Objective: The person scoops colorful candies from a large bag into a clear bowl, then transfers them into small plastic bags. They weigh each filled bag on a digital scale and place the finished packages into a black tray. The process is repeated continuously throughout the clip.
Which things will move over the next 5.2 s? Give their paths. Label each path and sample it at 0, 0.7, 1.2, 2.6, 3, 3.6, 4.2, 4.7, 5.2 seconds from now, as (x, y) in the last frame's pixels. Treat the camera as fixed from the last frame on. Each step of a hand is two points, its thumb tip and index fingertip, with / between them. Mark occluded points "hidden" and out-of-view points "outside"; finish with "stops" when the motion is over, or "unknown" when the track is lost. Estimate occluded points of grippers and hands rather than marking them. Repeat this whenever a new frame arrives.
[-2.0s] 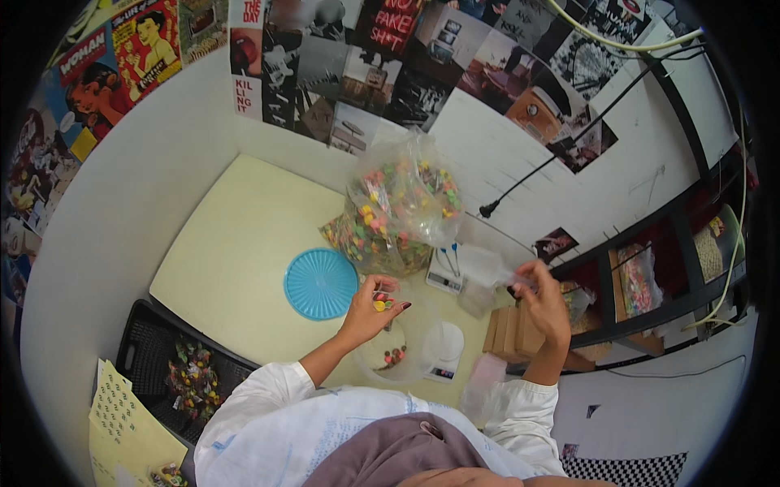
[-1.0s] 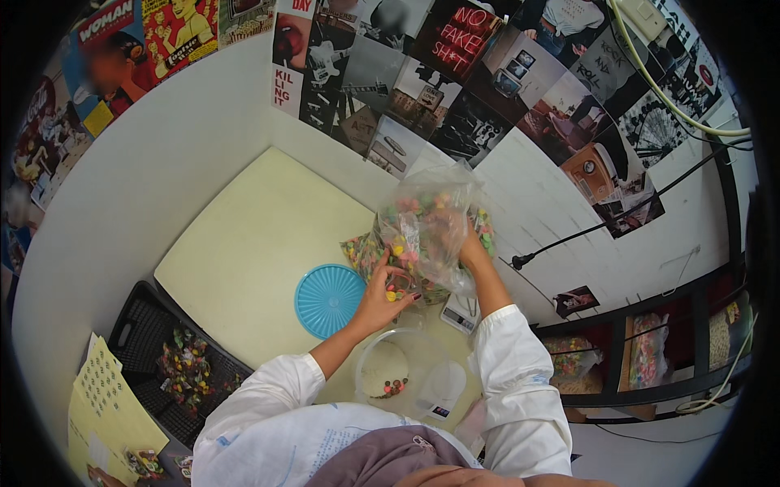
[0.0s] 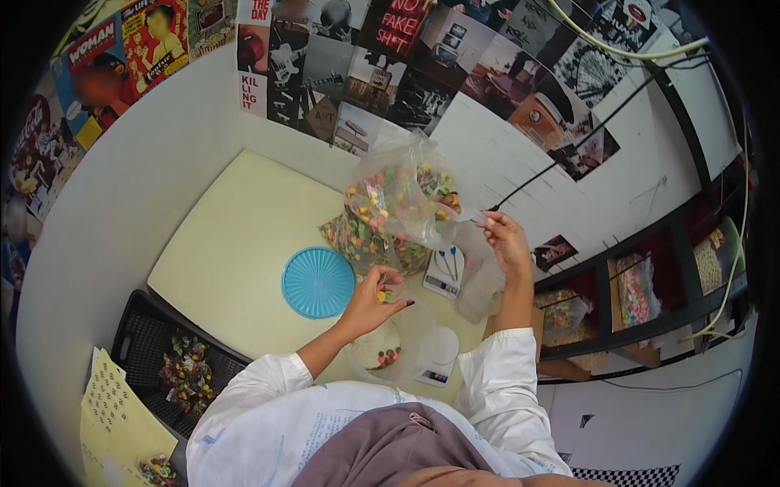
small clear plastic candy bag: (389, 291) (401, 323) (390, 322) (391, 337) (396, 335) (396, 339) (394, 341) (390, 336) (390, 343)
clear plastic scoop: (452, 212) (431, 332) (412, 324) hidden hidden hidden hidden hidden hidden
left hand: (409, 304)/(393, 275) (413, 347)/(407, 314) (402, 339)/(393, 307) (392, 355)/(398, 318) (400, 354)/(399, 334) (399, 354)/(397, 339) (396, 357)/(394, 338) (394, 354)/(399, 323) (391, 361)/(396, 326)
right hand: (487, 220)/(483, 214) (466, 337)/(462, 328) (451, 335)/(447, 329) (411, 349)/(411, 345) (423, 337)/(415, 335) (421, 338)/(416, 335) (410, 345)/(412, 337) (423, 329)/(420, 319) (409, 284)/(408, 282)

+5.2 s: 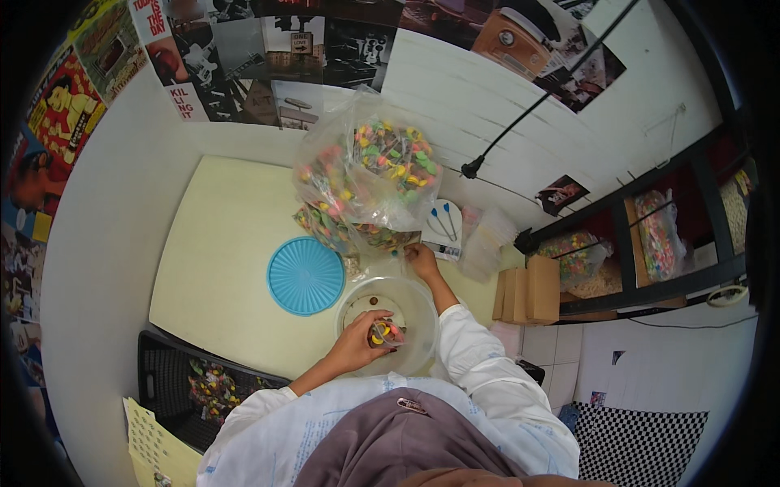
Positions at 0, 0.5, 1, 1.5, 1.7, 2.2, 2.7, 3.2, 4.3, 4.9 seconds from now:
small clear plastic candy bag: (386, 334) (385, 331) (383, 319) (387, 335) (386, 335) (391, 338) (386, 330) (387, 331) (450, 312) (447, 311)
left hand: (390, 352)/(389, 314) (392, 349)/(388, 310) (397, 334)/(385, 296) (400, 346)/(399, 324) (398, 343)/(399, 325) (400, 349)/(401, 331) (396, 341)/(398, 314) (398, 344)/(390, 308) (380, 324)/(381, 309) (379, 324)/(381, 310)
right hand: (405, 251)/(405, 248) (408, 254)/(412, 251) (406, 328)/(405, 313) (404, 341)/(405, 332) (404, 338)/(403, 330) (403, 335)/(404, 326) (407, 331)/(410, 317) (403, 328)/(404, 324) (467, 311)/(466, 312) (468, 319)/(463, 324)

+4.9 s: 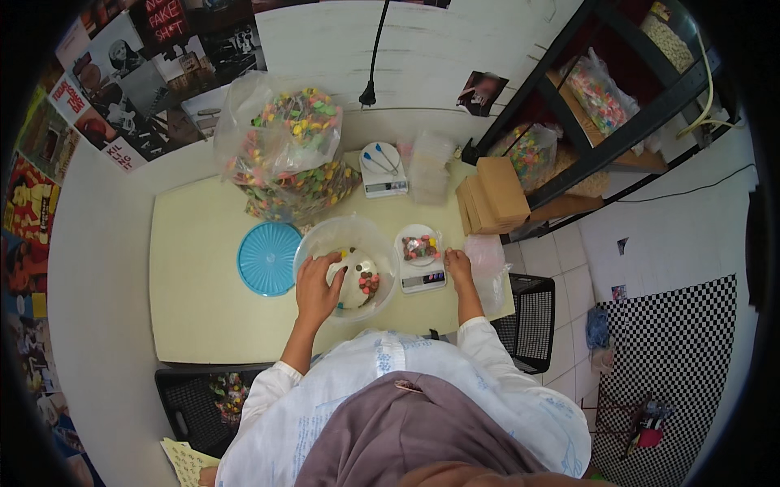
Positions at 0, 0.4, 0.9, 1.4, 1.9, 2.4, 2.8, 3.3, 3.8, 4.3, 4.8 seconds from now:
small clear plastic candy bag: (420, 247) (420, 247) (428, 227) (358, 264) (342, 293) (355, 287) (365, 277) (346, 280) (369, 289) (390, 292) (392, 294)
left hand: (343, 272)/(339, 257) (342, 269)/(339, 254) (345, 264)/(338, 248) (374, 285)/(365, 251) (362, 302)/(353, 279) (365, 292)/(352, 275) (370, 281)/(362, 271) (363, 284)/(352, 269) (382, 290)/(373, 276) (386, 283)/(386, 275) (388, 282)/(386, 277)
right hand: (446, 248)/(444, 255) (443, 249)/(440, 256) (441, 230)/(442, 230) (388, 251)/(386, 247) (363, 278)/(358, 274) (371, 269)/(367, 264) (379, 266)/(377, 260) (387, 248)/(385, 239) (388, 269)/(389, 266) (401, 270)/(404, 268) (399, 274)/(401, 272)

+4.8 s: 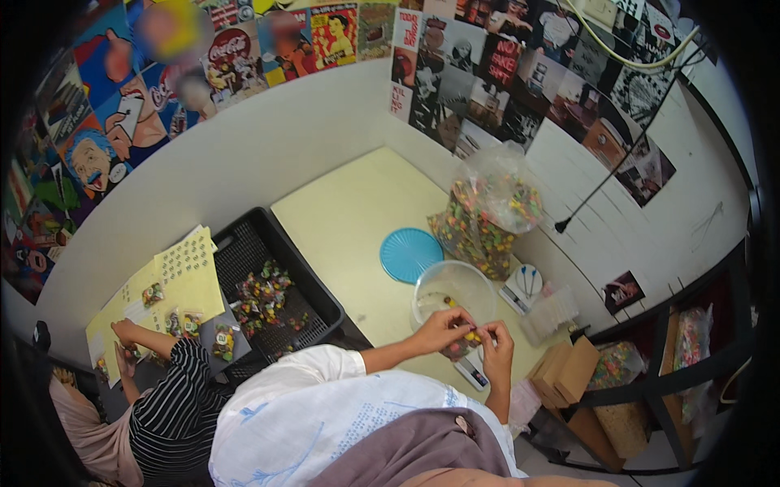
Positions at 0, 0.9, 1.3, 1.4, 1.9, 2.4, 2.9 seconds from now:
small clear plastic candy bag: (463, 341) (437, 334) (444, 331) (441, 326) (297, 272) hidden hidden
left hand: (471, 330)/(472, 328) (437, 322)/(440, 321) (443, 316)/(446, 314) (437, 312)/(441, 310) (293, 265)/(290, 254) (389, 274)/(390, 263) (447, 323)/(451, 317)
right hand: (482, 333)/(483, 335) (447, 326)/(450, 326) (456, 325)/(458, 324) (456, 325)/(458, 324) (521, 340)/(523, 338) (530, 397)/(534, 395) (494, 419)/(512, 414)

